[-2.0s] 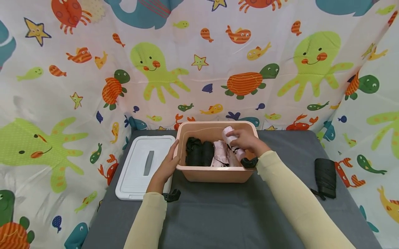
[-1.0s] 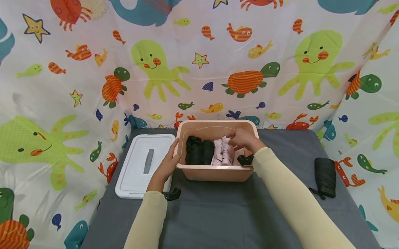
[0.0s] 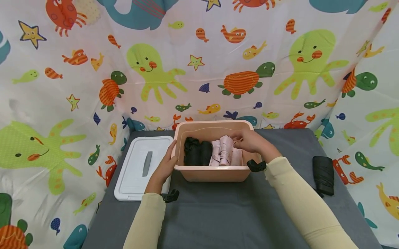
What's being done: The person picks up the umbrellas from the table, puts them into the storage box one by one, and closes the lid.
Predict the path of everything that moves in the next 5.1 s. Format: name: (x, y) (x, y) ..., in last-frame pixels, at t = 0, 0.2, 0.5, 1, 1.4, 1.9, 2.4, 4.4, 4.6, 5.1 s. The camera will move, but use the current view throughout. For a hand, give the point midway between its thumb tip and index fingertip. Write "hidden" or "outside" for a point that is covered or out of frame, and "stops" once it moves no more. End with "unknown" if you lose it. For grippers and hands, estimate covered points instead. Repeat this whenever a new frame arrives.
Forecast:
right hand: (232, 141) (236, 140) (246, 140) (260, 140) (269, 144) (278, 148) (287, 156) (313, 169) (315, 170) (316, 168)

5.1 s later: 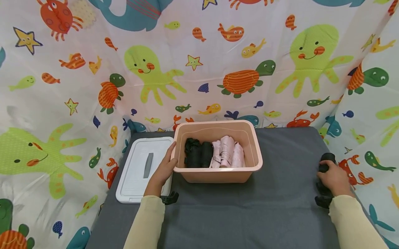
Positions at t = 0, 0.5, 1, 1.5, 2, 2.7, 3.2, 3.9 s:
black folded umbrella: (325, 173) (308, 166) (295, 159) (283, 151) (271, 143) (244, 138) (231, 139) (222, 146)
right hand: (320, 168) (303, 159) (291, 152) (281, 145) (269, 138) (242, 134) (229, 134) (219, 140)

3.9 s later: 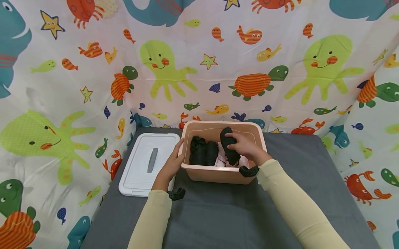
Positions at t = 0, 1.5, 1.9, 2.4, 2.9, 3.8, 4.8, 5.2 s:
black folded umbrella: (230, 146) (212, 150) stops
white lid with gray handle: (152, 161) (152, 161) (152, 161) (152, 161) (152, 162) (149, 162) (144, 147) (150, 142)
left hand: (186, 146) (180, 141) (167, 147) (158, 155) (155, 158) (152, 159) (144, 144) (148, 141)
right hand: (227, 141) (243, 145) (251, 154) (253, 166) (255, 170) stops

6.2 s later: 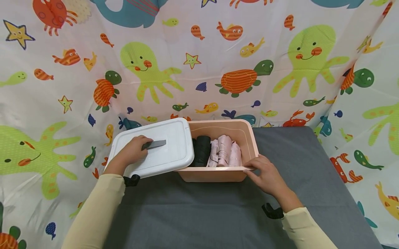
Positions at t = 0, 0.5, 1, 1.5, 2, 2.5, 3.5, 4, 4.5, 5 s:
white lid with gray handle: (152, 147) (157, 146) (166, 146) (175, 145) (183, 145) (190, 144) (201, 144) (208, 144) (212, 144) (214, 145)
left hand: (152, 145) (159, 144) (168, 143) (176, 142) (184, 141) (191, 140) (202, 141) (208, 140) (212, 140) (214, 141)

